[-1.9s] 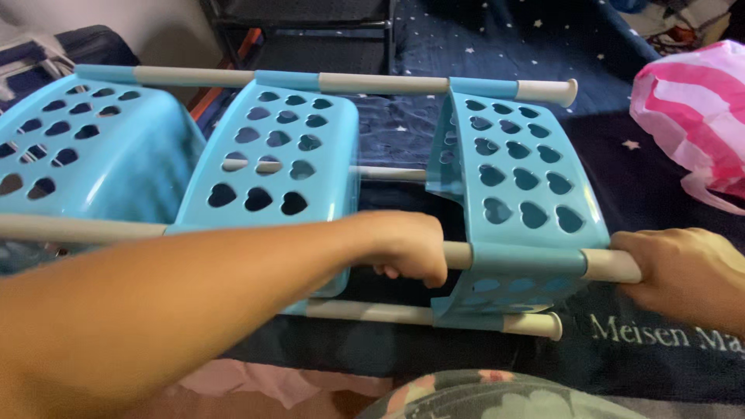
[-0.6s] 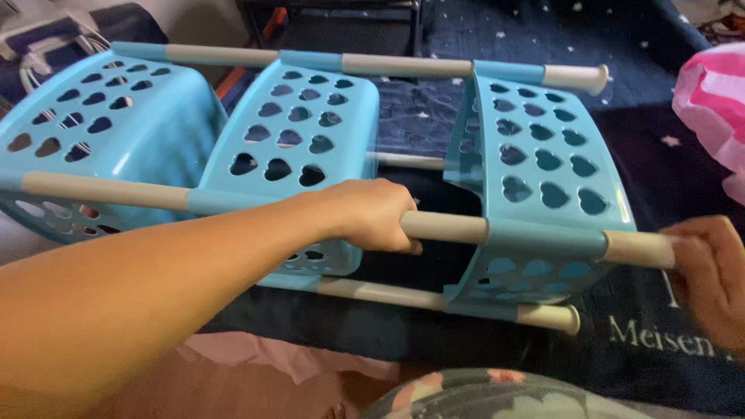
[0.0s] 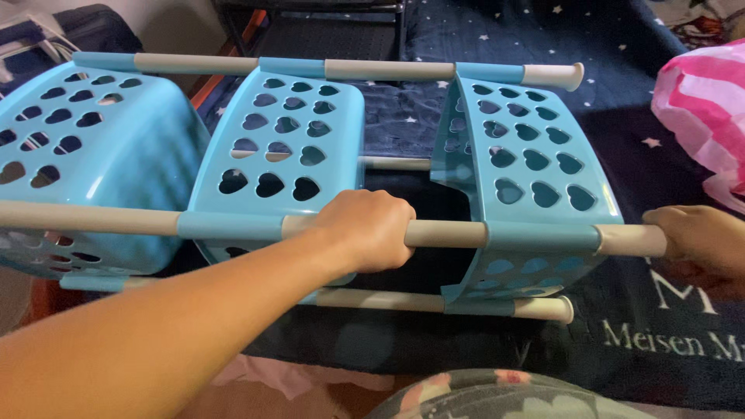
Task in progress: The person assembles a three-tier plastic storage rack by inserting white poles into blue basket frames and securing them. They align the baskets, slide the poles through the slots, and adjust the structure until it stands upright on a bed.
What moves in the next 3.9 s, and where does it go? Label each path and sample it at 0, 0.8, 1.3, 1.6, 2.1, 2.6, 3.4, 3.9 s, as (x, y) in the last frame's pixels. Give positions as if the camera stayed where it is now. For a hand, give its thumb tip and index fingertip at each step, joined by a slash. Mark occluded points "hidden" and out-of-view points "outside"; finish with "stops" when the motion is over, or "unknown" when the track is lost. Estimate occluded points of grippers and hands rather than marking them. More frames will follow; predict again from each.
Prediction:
blue three-tier plastic storage rack: (285, 180) (284, 186) (268, 187) (275, 186) (283, 187) (305, 187) (318, 117) outside
left hand: (396, 252)/(398, 238) (168, 251)/(193, 204) (168, 240)/(178, 228) (153, 234)/(181, 214) (151, 246)/(152, 220) (30, 178)/(5, 130) outside outside
right hand: (650, 225)/(658, 251) (404, 261)/(410, 218) (380, 237)/(401, 229) (388, 240)/(411, 233) (419, 256)/(443, 241) (378, 256)/(414, 201) (471, 68)/(476, 39) (473, 8)/outside

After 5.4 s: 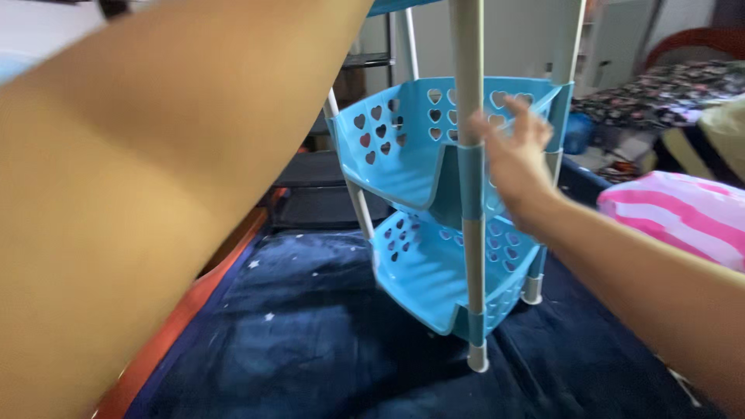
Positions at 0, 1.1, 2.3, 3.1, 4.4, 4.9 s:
blue three-tier plastic storage rack: (448, 151) (374, 156) (319, 110) (310, 116) outside outside
left hand: outside (366, 166)/(321, 159) (322, 146)/(310, 135) (319, 164)/(308, 154) (297, 302)/(281, 251) (269, 321)/(236, 223)
right hand: (482, 123)/(512, 99) (463, 228)/(513, 199) (452, 177)/(458, 177) (443, 173)/(452, 173) (357, 298)/(360, 232) (335, 345)/(317, 241)

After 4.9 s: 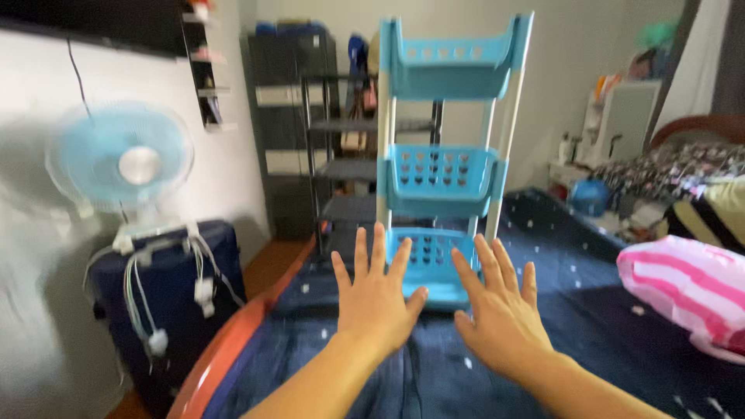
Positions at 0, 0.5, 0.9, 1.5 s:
left hand: (426, 295)/(408, 238) (433, 245)/(419, 183) (414, 231)/(407, 180) (424, 229)/(408, 175)
right hand: (460, 319)/(455, 250) (444, 255)/(464, 199) (438, 237)/(460, 181) (471, 227)/(473, 185)

